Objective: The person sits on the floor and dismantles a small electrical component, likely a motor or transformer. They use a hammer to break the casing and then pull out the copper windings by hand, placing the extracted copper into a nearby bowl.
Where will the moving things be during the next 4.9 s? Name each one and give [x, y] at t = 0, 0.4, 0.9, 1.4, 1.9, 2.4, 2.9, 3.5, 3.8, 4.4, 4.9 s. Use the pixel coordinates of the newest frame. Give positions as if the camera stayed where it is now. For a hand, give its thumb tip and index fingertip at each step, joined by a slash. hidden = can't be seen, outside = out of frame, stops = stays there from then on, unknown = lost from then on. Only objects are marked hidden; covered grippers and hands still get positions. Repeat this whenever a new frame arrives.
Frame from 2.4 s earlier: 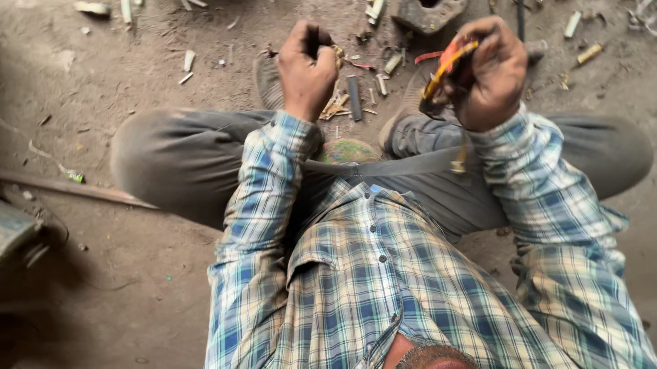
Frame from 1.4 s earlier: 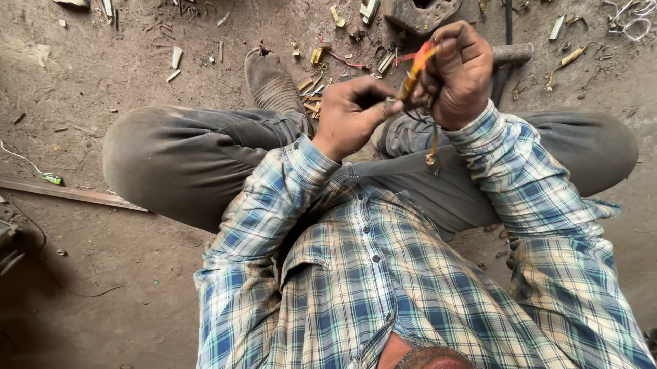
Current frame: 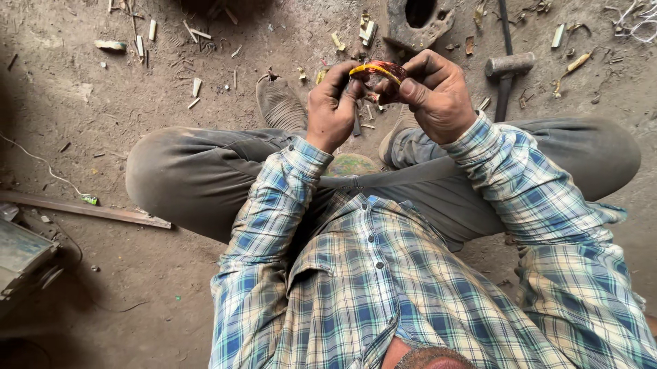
copper coil with yellow insulation and lead wires: [380, 81] [387, 85] [394, 89] [388, 92] [390, 107] [392, 80] [378, 88] [388, 86] [390, 109] [390, 79] [398, 88]
left hand: [358, 82]/[358, 65] [369, 89]/[363, 58] [354, 79]/[355, 55] [347, 79]/[339, 85] [339, 80]/[340, 90] [358, 97]/[353, 78] [364, 89]/[352, 62] [355, 90]/[367, 81] [362, 94]/[369, 88] [358, 87]/[361, 64] [367, 98]/[376, 90]
right hand: [410, 81]/[402, 74] [394, 92]/[396, 51] [412, 59]/[409, 66] [405, 59]/[403, 67] [405, 74]/[405, 83] [422, 42]/[411, 53] [396, 85]/[397, 73] [418, 61]/[408, 62] [414, 66]/[399, 76] [408, 64]/[406, 60] [429, 54]/[414, 63]

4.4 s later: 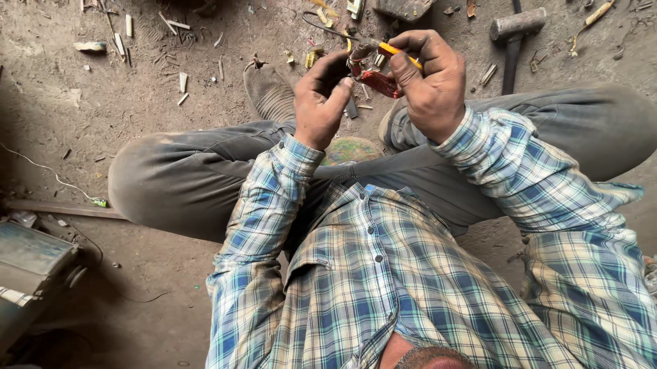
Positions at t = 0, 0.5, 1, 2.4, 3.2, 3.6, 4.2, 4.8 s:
copper coil with yellow insulation and lead wires: [380, 69] [387, 79] [379, 93] [383, 81] [364, 109] [383, 82] [385, 103] [401, 101]
left hand: [347, 80]/[349, 54] [356, 93]/[366, 82] [365, 81]/[366, 70] [361, 83]/[360, 68] [336, 47]/[317, 40] [336, 85]/[336, 72] [361, 103]/[373, 98] [390, 98]/[400, 74]
right hand: [395, 53]/[394, 48] [418, 41]/[402, 50] [400, 48]/[386, 60] [409, 46]/[395, 54] [370, 75]/[366, 80] [403, 46]/[391, 53] [404, 61]/[391, 72] [428, 55]/[411, 62]

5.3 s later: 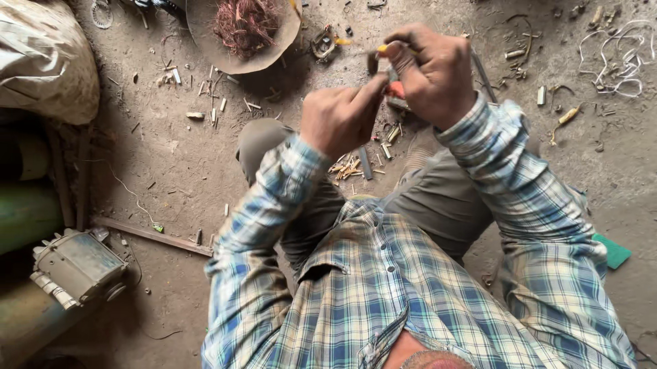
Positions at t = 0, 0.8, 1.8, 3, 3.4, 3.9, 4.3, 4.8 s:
copper coil with yellow insulation and lead wires: [390, 71] [393, 74] [403, 48] [416, 49] [416, 56] [410, 66] [404, 81] [409, 73]
left hand: [372, 96]/[375, 77] [352, 64]/[363, 62] [362, 48]/[378, 58] [408, 136]/[404, 137] [410, 126]/[405, 125] [371, 72]/[376, 56] [372, 81]/[378, 58] [387, 81]/[370, 69]
right hand: [394, 41]/[390, 45] [420, 26]/[404, 49] [444, 1]/[425, 19] [448, 11]/[437, 23] [448, 15]/[437, 27] [438, 23]/[429, 44] [421, 37]/[415, 57] [423, 32]/[422, 57]

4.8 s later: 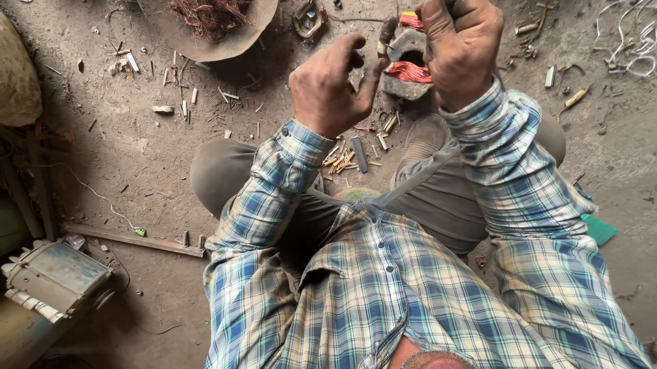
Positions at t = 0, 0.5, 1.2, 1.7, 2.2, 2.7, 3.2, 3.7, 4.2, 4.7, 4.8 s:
copper coil with yellow insulation and lead wires: [407, 48] [389, 56] [430, 59] [431, 59] [404, 63] [404, 65] [396, 64] [394, 63] [389, 65] [403, 60] [405, 55]
left hand: [380, 58]/[359, 43] [376, 56]/[361, 60] [367, 54]/[363, 53] [394, 86]/[411, 57] [386, 75]/[374, 47] [388, 69]/[373, 49] [393, 73]/[378, 61] [378, 46]/[365, 30] [374, 49]/[365, 51] [385, 57]/[384, 43] [389, 60]/[385, 38]
right hand: outside/[422, 28] [391, 32]/[393, 33] outside/[465, 21] [483, 0]/[448, 26] [442, 37]/[436, 35] [415, 45]/[425, 34] [405, 36]/[416, 31] [404, 35]/[416, 31] [392, 46]/[405, 41] [411, 22]/[415, 32] [414, 20]/[419, 30]

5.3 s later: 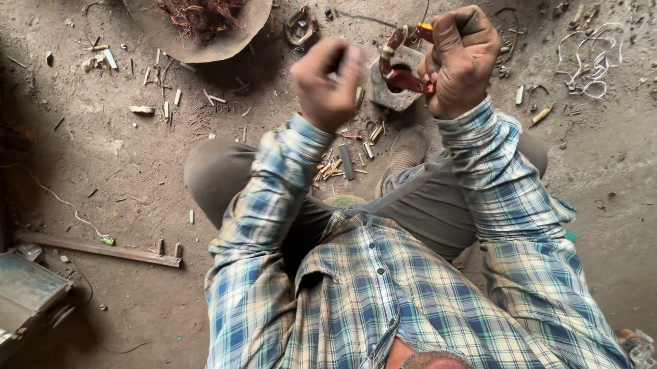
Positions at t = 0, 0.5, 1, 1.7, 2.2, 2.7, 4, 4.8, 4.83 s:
copper coil with yellow insulation and lead wires: [409, 58] [405, 81] [407, 105] [426, 66] [447, 53] [430, 73] [435, 67] [419, 63] [417, 64]
left hand: [361, 48]/[364, 53] [373, 65]/[397, 67] [376, 90]/[373, 98] [386, 89]/[385, 68] [353, 69]/[360, 61] [380, 81]/[382, 75] [402, 78]/[414, 60] [389, 66]/[401, 54] [388, 66]/[400, 55]
right hand: [448, 17]/[441, 33] [439, 32]/[422, 52] [414, 66]/[414, 75] [458, 26]/[453, 44] [489, 4]/[473, 26] [479, 26]/[459, 44] [498, 10]/[467, 33] [442, 31]/[439, 39] [440, 32]/[437, 41]

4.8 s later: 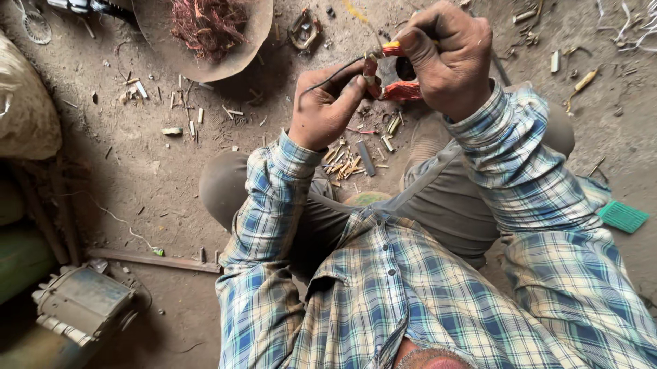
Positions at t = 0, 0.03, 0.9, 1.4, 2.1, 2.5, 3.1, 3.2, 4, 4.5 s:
left hand: [361, 80]/[373, 64] [361, 80]/[372, 65] [362, 72]/[368, 61] [363, 61]/[371, 58] [366, 79]/[373, 72] [364, 82]/[370, 74] [369, 83]/[371, 53] [374, 88]/[372, 56] [392, 118]/[397, 112] [384, 126]/[357, 87]
right hand: [405, 37]/[407, 44] [403, 39]/[406, 45] [380, 61]/[390, 57] [388, 52]/[400, 49] [401, 46]/[406, 46] [389, 58]/[399, 57] [436, 18]/[457, 33] [434, 17]/[448, 43] [442, 17]/[432, 35] [428, 30]/[427, 48]

